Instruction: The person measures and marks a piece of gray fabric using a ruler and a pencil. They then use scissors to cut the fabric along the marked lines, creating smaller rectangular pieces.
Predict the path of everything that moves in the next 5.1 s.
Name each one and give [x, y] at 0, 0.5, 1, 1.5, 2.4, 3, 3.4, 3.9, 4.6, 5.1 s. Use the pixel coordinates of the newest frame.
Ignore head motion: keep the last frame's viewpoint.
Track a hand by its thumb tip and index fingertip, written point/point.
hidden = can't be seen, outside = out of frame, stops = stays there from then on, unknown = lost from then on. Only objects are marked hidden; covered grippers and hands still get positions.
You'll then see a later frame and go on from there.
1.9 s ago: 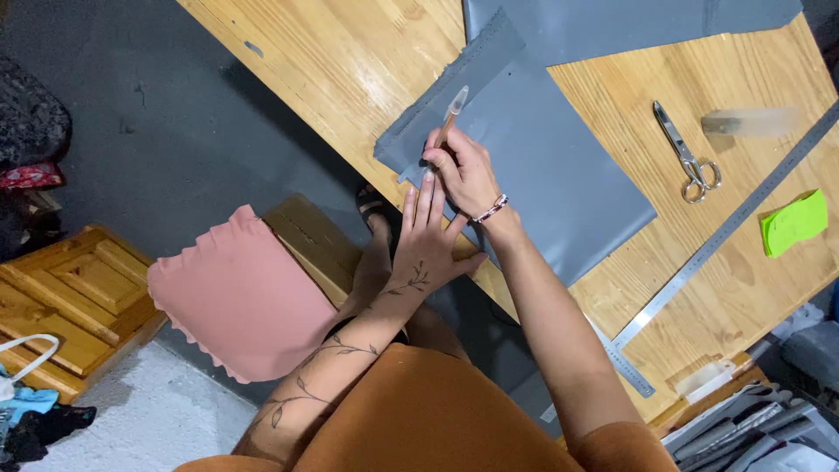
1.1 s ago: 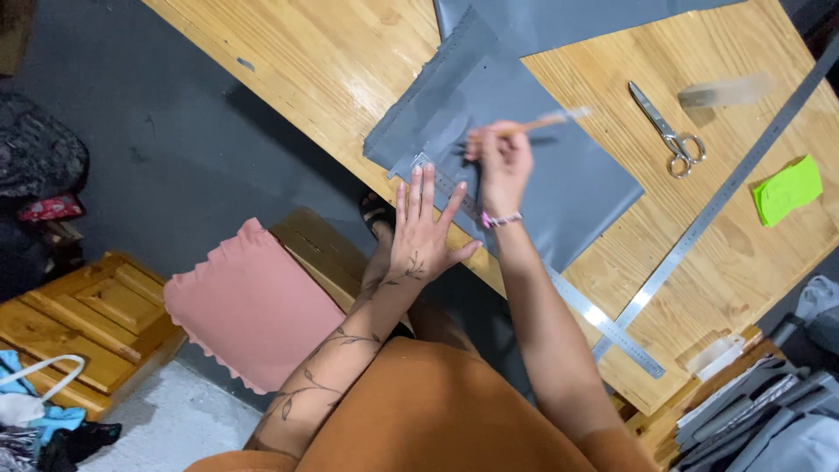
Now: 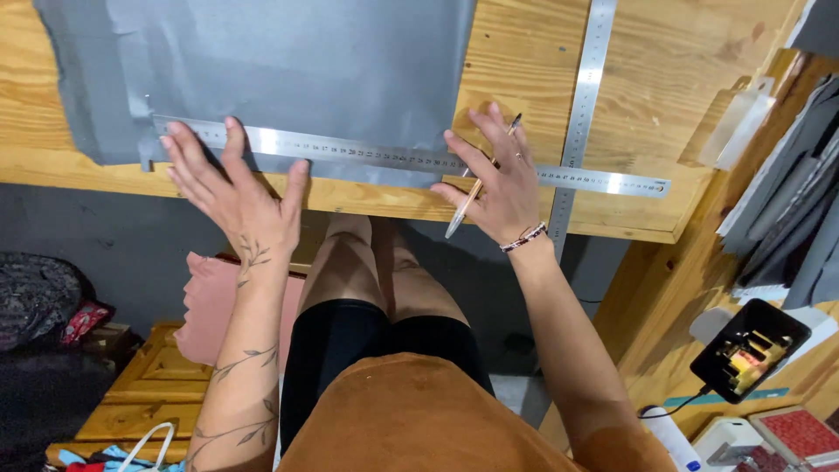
orange pen with clear cap: [481, 180] [480, 174] [480, 173] [480, 175] [77, 65] [80, 88] [238, 40] [475, 277] [499, 185] [470, 236]
shorter steel ruler: [417, 159] [412, 159] [414, 159] [411, 159] [270, 189] [280, 177] [310, 191] [423, 206] [449, 174] [442, 203]
small folded gray fabric piece: [269, 72] [269, 72] [269, 72] [269, 72] [269, 72] [269, 72] [269, 72] [269, 72] [270, 29] [297, 75]
left hand: [308, 156]/[232, 117] [301, 157]/[225, 118] [302, 154]/[226, 118] [300, 154]/[225, 118] [226, 195]/[185, 142] [246, 162]/[186, 139] [254, 174]/[194, 140] [298, 185]/[234, 154] [141, 86]/[53, 70] [101, 79]/[107, 55]
right hand: [429, 182]/[445, 136] [429, 184]/[443, 139] [428, 183]/[443, 139] [427, 188]/[445, 140] [90, 125]/[88, 121] [77, 138]/[89, 127] [197, 59]/[211, 54] [454, 230]/[448, 222] [478, 180]/[484, 166] [459, 202]/[468, 196]

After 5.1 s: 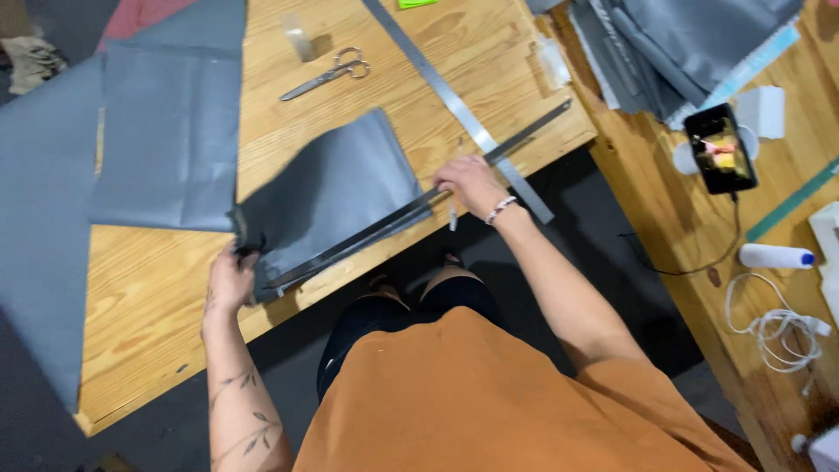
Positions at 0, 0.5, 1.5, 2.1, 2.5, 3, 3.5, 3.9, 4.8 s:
orange pen with clear cap: [454, 203] [431, 213] [412, 138] [443, 135] [444, 128] stops
shorter steel ruler: [426, 198] [390, 219] [372, 136] [382, 148] stops
small folded gray fabric piece: [328, 203] [354, 209] [363, 190] stops
left hand: [254, 254]/[252, 245] [294, 163]/[295, 153] [365, 167]/[334, 148] [380, 176]/[347, 158] [376, 172]/[340, 157] [376, 174]/[340, 157] [375, 175]/[347, 154] [377, 175]/[356, 154] [377, 175]/[357, 155]
right hand: [432, 190]/[436, 186] [409, 205]/[410, 204] [395, 131]/[391, 125] [427, 140]/[416, 131] [425, 133]/[415, 128] stops

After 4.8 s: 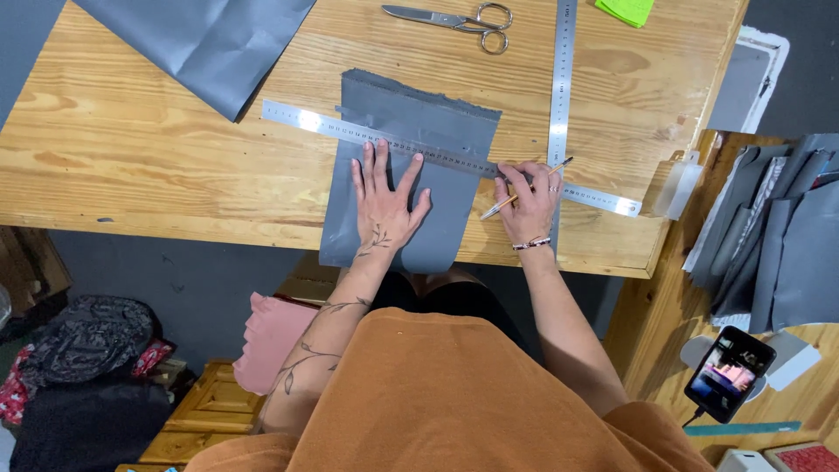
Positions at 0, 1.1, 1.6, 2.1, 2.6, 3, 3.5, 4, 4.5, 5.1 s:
orange pen with clear cap: [524, 189] [532, 161] [529, 155] [538, 158] [523, 157] [429, 133] [380, 114] [458, 97] [491, 166] [491, 131]
shorter steel ruler: [450, 159] [449, 163] [454, 165] [454, 166] [440, 166] [422, 167] [414, 168] [420, 168] [445, 178] [454, 139]
small folded gray fabric piece: [409, 173] [409, 173] [409, 173] [409, 173] [409, 173] [409, 173] [409, 173] [409, 173] [413, 181] [399, 217]
left hand: [426, 186]/[421, 154] [439, 216]/[438, 157] [441, 218]/[437, 157] [441, 217]/[437, 157] [439, 220]/[437, 158] [435, 224]/[426, 170] [432, 226]/[417, 165] [436, 229]/[427, 172] [374, 218]/[326, 163] [350, 255]/[352, 254]
right hand: [499, 177]/[500, 165] [525, 154]/[530, 147] [504, 154]/[510, 151] [513, 154]/[515, 155] [498, 153]/[501, 154] [401, 135]/[400, 132] [356, 120]/[357, 119] [418, 102]/[419, 99] [483, 191]/[490, 163] [479, 139]/[485, 131]

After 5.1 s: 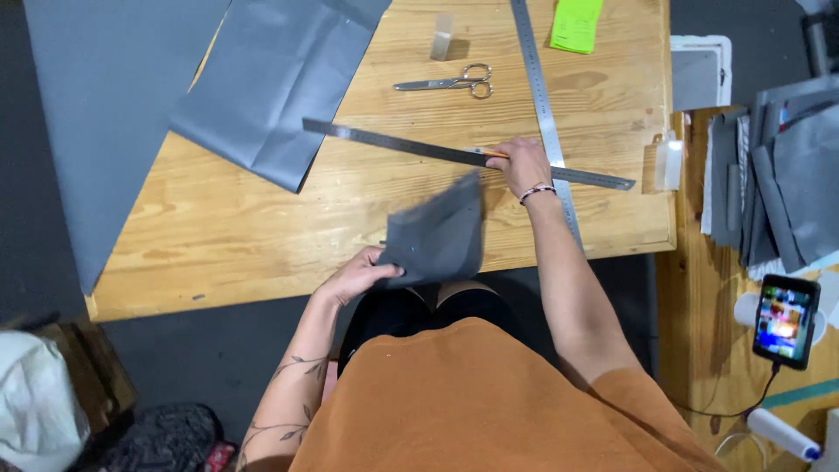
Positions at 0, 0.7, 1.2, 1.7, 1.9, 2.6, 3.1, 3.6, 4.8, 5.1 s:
orange pen with clear cap: [496, 153] [646, 225] [633, 181] [479, 166] [443, 162] [379, 150] outside [254, 44] [252, 25] [251, 20]
shorter steel ruler: [469, 157] [475, 163] [486, 156] [469, 153] [449, 149] [385, 162] [147, 68] [188, 147] [171, 122] [172, 127]
small folded gray fabric piece: [437, 239] [552, 173] [571, 169] [581, 166] stops
left hand: [405, 270]/[406, 268] [550, 146]/[544, 148] [511, 171]/[499, 146] [339, 222]/[336, 214] [310, 218]/[308, 208] [283, 161]/[260, 151] [212, 132]/[230, 121] [162, 152]/[172, 168] [220, 129]/[193, 111] [222, 132]/[192, 111]
right hand: [487, 162]/[490, 155] [669, 220]/[624, 205] [617, 190]/[622, 184] [479, 176]/[478, 171] [442, 172]/[442, 168] [376, 172]/[379, 158] outside [244, 56]/[242, 59] [239, 24]/[234, 5] [240, 23]/[235, 3]

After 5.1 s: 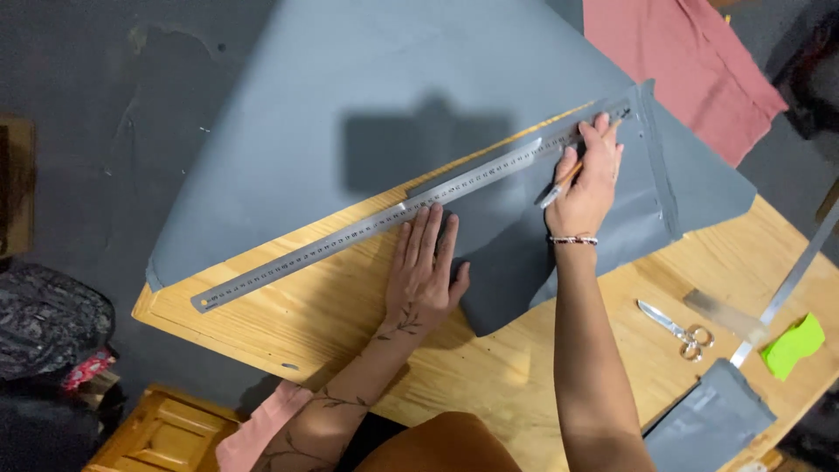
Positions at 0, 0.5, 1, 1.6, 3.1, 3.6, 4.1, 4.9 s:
orange pen with clear cap: [583, 160] [581, 162] [578, 164] [580, 162] [580, 160] [582, 159] [589, 157] [698, 135]
shorter steel ruler: [413, 206] [407, 210] [405, 210] [409, 209] [417, 205] [417, 202] [429, 198] [440, 194]
left hand: [468, 261]/[454, 215] [462, 263]/[422, 214] [463, 257]/[406, 215] [467, 256]/[409, 215] [470, 254]/[409, 209] [470, 255]/[411, 209] [552, 181]/[572, 138] [598, 200]/[599, 129]
right hand: [568, 150]/[580, 124] [571, 150]/[575, 129] [569, 151]/[572, 130] [572, 151]/[572, 129] [571, 148]/[572, 128] [571, 150]/[573, 126] [589, 141]/[586, 126] [663, 112]/[671, 120]

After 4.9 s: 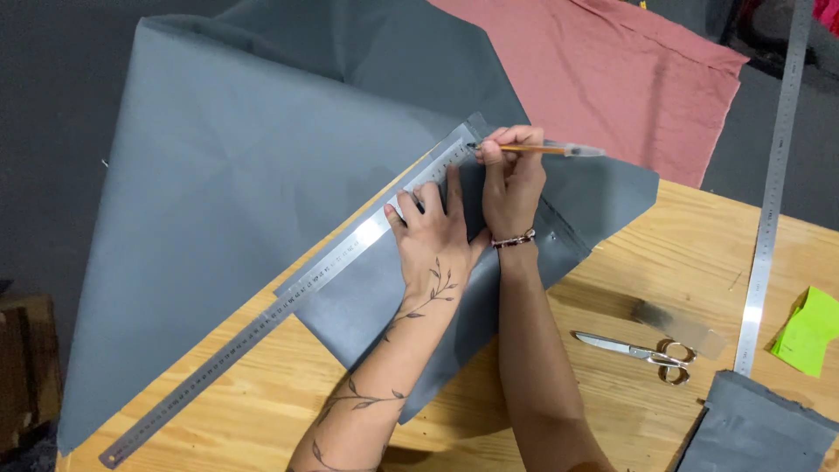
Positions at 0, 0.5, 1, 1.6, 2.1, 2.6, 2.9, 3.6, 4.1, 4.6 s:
orange pen with clear cap: [535, 149] [530, 147] [473, 210] [507, 296] [529, 305] [539, 302] [534, 303] [535, 310] [536, 311] [540, 318]
shorter steel ruler: [308, 282] [305, 284] [304, 300] [378, 379] [407, 383] [419, 393] [413, 399] [416, 402] stops
left hand: [487, 236]/[451, 171] [485, 235]/[450, 171] [292, 325]/[260, 296] [379, 427]/[371, 399] [403, 430]/[393, 408] [412, 439]/[394, 420] [398, 445]/[388, 428] stops
right hand: [491, 138]/[501, 143] [492, 136]/[497, 146] [480, 175]/[466, 162] [496, 286]/[492, 268] [508, 295]/[519, 276] [517, 296]/[522, 278] [511, 294]/[521, 279] [520, 303]/[522, 290] [521, 303]/[522, 292] [532, 304]/[540, 292]

